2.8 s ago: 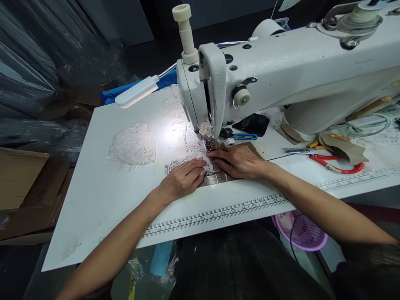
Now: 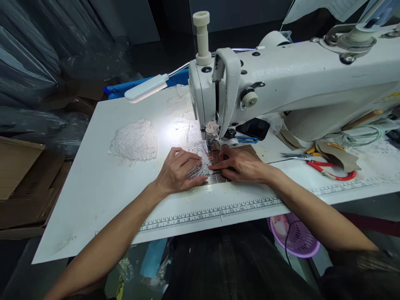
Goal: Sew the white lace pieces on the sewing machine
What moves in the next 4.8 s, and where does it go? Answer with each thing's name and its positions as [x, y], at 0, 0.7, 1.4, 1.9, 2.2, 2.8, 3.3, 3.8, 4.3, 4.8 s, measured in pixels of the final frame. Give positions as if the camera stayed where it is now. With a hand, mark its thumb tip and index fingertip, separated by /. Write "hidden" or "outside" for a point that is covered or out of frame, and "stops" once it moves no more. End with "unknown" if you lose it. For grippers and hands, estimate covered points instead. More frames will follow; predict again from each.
white lace piece: [197, 161] [197, 159] [198, 153] [197, 152] [197, 152] [197, 148] [196, 148] [195, 146] stops
left hand: [208, 177]/[204, 166] [207, 175]/[207, 157] [204, 160]/[209, 152] [204, 159]/[209, 150] [204, 159]/[209, 151] [204, 159]/[209, 152] [204, 160]/[209, 153] stops

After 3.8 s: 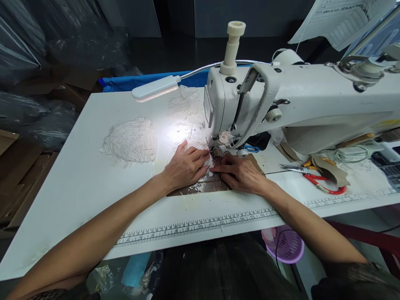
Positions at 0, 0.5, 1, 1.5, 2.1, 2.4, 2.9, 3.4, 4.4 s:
white lace piece: [199, 152] [200, 150] [200, 150] [198, 148] [199, 147] [198, 146] [198, 147] [200, 147] [195, 142]
left hand: [208, 167]/[212, 160] [208, 167]/[211, 160] [208, 167]/[211, 162] [208, 162]/[210, 157] [205, 158]/[206, 156] [207, 164]/[208, 164] [207, 163]/[209, 165] [209, 165]/[210, 166] [205, 157]/[205, 144]
right hand: [221, 174]/[210, 170] [221, 174]/[211, 170] [221, 174]/[210, 170] [222, 170]/[210, 164] [229, 161]/[221, 158] [228, 162]/[223, 160] [223, 174]/[211, 167] [247, 150]/[240, 142] [218, 157]/[224, 158]

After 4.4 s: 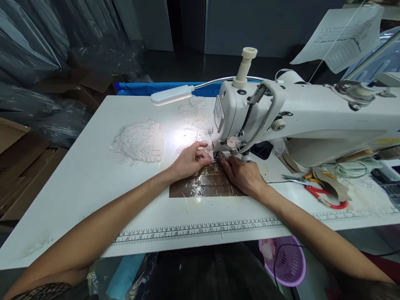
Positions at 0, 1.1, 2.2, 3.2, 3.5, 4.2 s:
left hand: [210, 161]/[210, 149] [211, 170]/[209, 168] [212, 170]/[214, 170] [211, 173]/[215, 163] [211, 173]/[215, 160] [212, 171]/[214, 157]
right hand: [222, 163]/[228, 165] [237, 165]/[240, 170] [224, 176]/[214, 168] [230, 165]/[225, 166] [234, 155]/[233, 164] [243, 157]/[238, 155]

